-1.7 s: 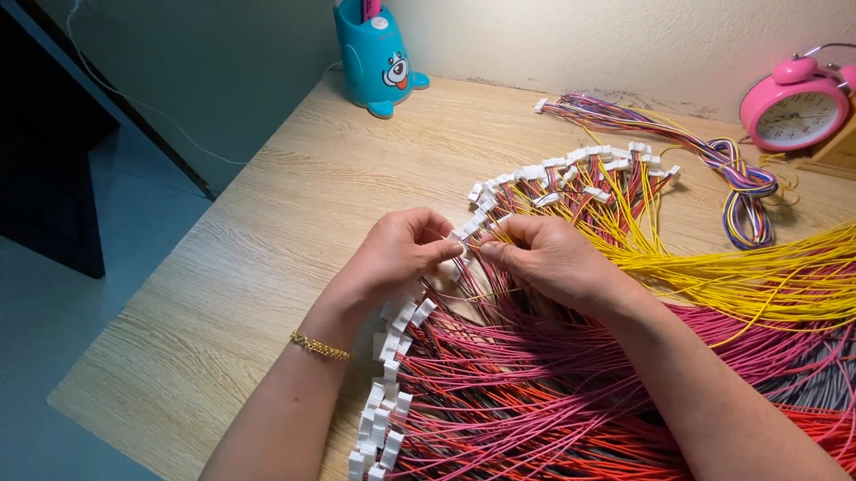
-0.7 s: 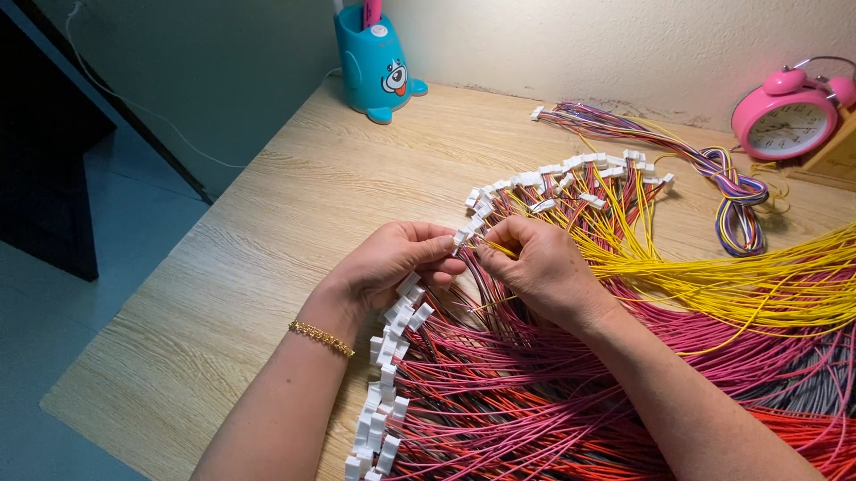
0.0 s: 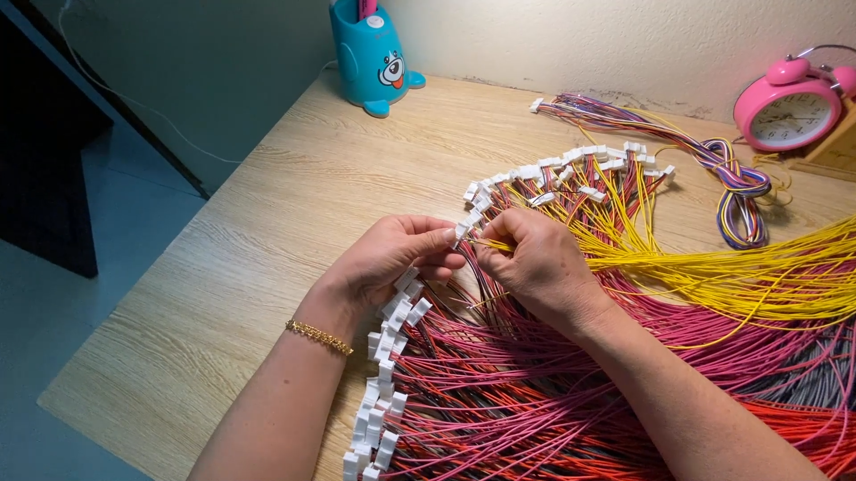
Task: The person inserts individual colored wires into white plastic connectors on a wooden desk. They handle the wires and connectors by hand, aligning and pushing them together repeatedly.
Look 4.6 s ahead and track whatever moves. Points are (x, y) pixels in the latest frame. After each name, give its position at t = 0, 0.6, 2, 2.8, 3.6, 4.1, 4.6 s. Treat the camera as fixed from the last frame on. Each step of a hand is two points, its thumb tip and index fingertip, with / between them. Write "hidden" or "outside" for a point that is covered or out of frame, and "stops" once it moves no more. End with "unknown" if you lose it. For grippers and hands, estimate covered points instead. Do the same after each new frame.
white plastic connector: (463, 231) (461, 233) (496, 221) stops
left hand: (455, 235)/(461, 236) (451, 248)/(452, 247) (460, 268)/(460, 256) (460, 249)/(467, 242) stops
right hand: (482, 248)/(483, 239) (490, 233)/(491, 235) (492, 308)/(489, 301) (488, 263)/(488, 263) (486, 263)/(491, 263) (487, 262)/(491, 259) (484, 259)/(485, 260)

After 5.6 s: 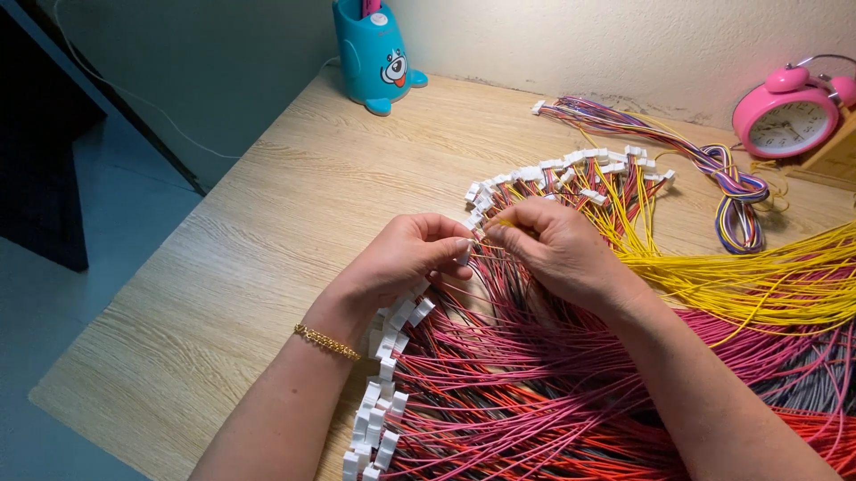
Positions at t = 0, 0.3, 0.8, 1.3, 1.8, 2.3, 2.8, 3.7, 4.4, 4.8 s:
white plastic connector: hidden hidden hidden (436, 244) (449, 240) (467, 239) (470, 237) stops
left hand: (471, 245)/(473, 240) (474, 246)/(477, 235) (459, 262)/(466, 255) (440, 253)/(459, 234) (460, 242)/(469, 226) (474, 229)/(479, 213) (466, 239)/(480, 218) stops
right hand: (492, 225)/(485, 231) (472, 269)/(463, 281) (503, 264)/(509, 278) (501, 251)/(503, 255) (495, 251)/(496, 265) (496, 250)/(494, 254) (497, 243)/(492, 242) (492, 249)/(497, 239) (492, 254)/(500, 241) (487, 256)/(498, 243)

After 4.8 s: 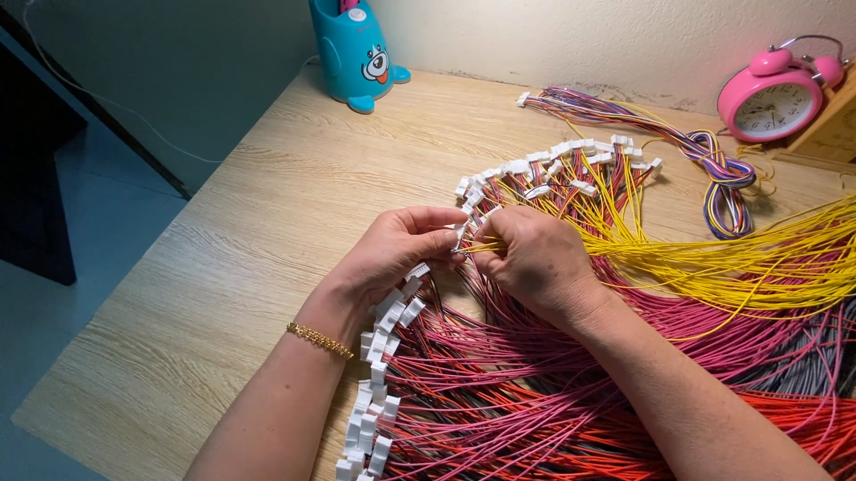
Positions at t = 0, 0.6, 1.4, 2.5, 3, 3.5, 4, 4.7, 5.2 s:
bunch of yellow wires: (606, 249) (609, 252) (654, 255) (619, 258) (613, 258) (612, 257) (614, 256) (616, 257) (610, 261)
white plastic connector: (460, 238) (467, 236) (461, 219) (461, 262) (461, 262) (461, 262) (461, 262) (461, 262) hidden
left hand: (459, 238)/(465, 218) (465, 239)/(472, 217) (452, 233)/(461, 210) (447, 249)/(449, 228) (430, 274)/(418, 263) (418, 279)/(425, 271) (436, 269)/(409, 294) (448, 257)/(435, 254) (450, 242)/(460, 228)
right hand: (474, 253)/(485, 240) (478, 246)/(483, 235) (504, 208)/(495, 209) (478, 258)/(477, 268) (467, 264)/(474, 270) (477, 251)/(483, 262) (480, 250)/(484, 261) (476, 243)/(475, 259) (473, 252)/(477, 258)

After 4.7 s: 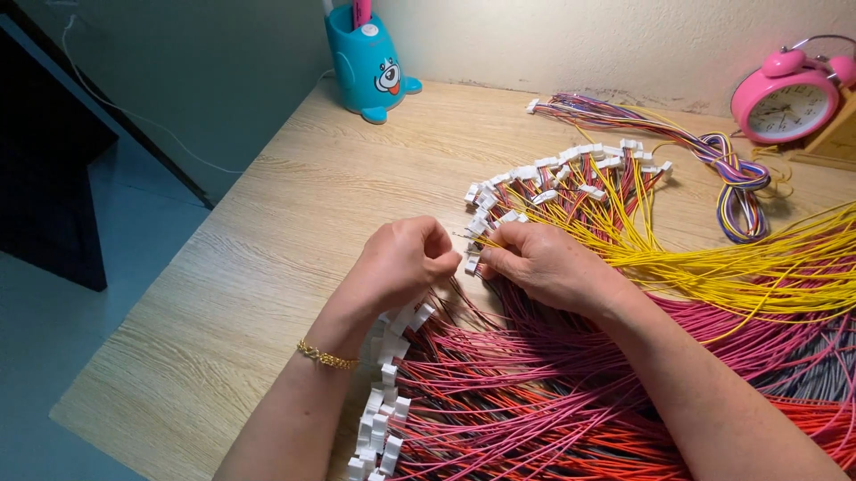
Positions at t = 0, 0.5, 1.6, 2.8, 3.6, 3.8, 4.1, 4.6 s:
bunch of yellow wires: (623, 261) (617, 264) (610, 262) (608, 258) stops
left hand: (457, 261)/(444, 259) (459, 247)/(469, 233) (461, 239)/(469, 218) stops
right hand: (483, 248)/(483, 263) (482, 256)/(485, 262) (486, 248)/(486, 247) (484, 244)/(484, 244) (482, 244)/(484, 243) (481, 243)/(481, 243) (482, 242)/(482, 242) (482, 239)/(475, 238)

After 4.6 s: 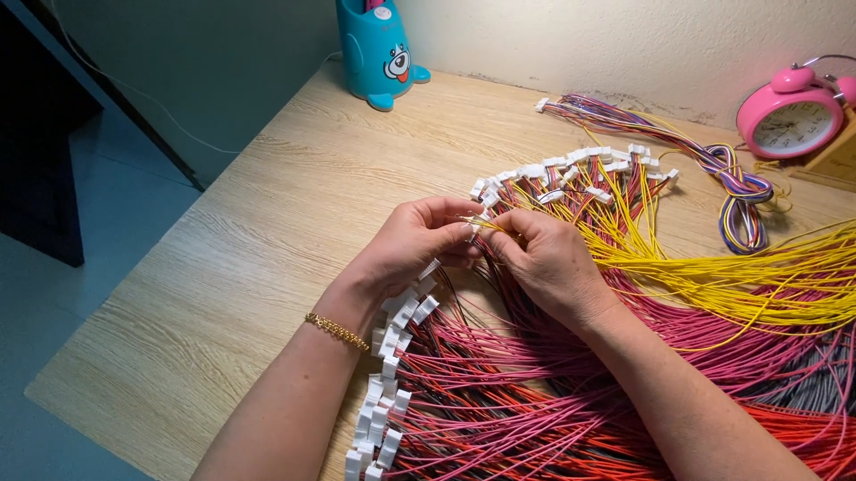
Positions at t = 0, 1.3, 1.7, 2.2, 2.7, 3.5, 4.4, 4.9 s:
white plastic connector: hidden (435, 266) (439, 249) (459, 239) (473, 240) (468, 231) stops
left hand: (474, 230)/(483, 209) (436, 281)/(443, 271) (443, 262)/(453, 257) (464, 243)/(466, 230) (469, 237)/(471, 234) (461, 238)/(473, 214) (470, 242)/(479, 222) (470, 239)/(477, 216)
right hand: (491, 234)/(484, 233) (487, 241)/(494, 246) (485, 242)/(489, 247) (485, 250)/(490, 255) (483, 252)/(486, 251) (485, 249)/(488, 245) (485, 251)/(486, 246) (491, 242)/(482, 240)

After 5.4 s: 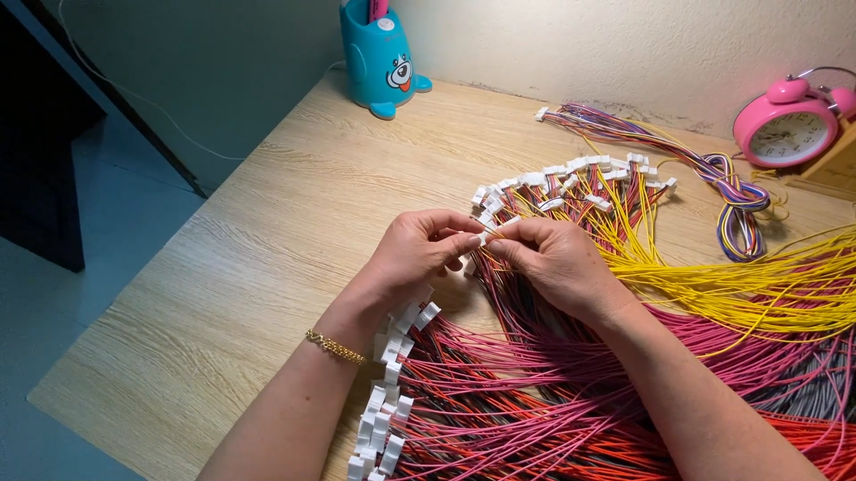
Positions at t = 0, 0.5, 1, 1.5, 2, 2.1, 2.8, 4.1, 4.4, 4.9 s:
bunch of yellow wires: (623, 273) (623, 271) (622, 272) (618, 276) (651, 286) (660, 289) (676, 280) (660, 261) (657, 260) (651, 261)
bundle of wired connectors with yellow leads: (576, 200) (576, 200) (576, 200) (582, 203) (606, 199) (613, 201) (643, 185) (619, 184) stops
left hand: (480, 242)/(483, 228) (495, 246)/(490, 234) (483, 245)/(483, 235) (470, 245)/(479, 227) (443, 293)/(431, 295) (449, 301)/(432, 303) (484, 237)/(488, 235) (446, 250)/(460, 251) (478, 252)/(460, 249) (474, 264)/(470, 249)
right hand: (489, 241)/(484, 241) (485, 247)/(482, 242) (491, 236)/(487, 234) (490, 261)/(496, 270) (529, 232)/(534, 247) (537, 230)/(541, 243) (556, 202)/(555, 213) (520, 245)/(525, 246) (519, 247)/(526, 249) (507, 232)/(509, 248)

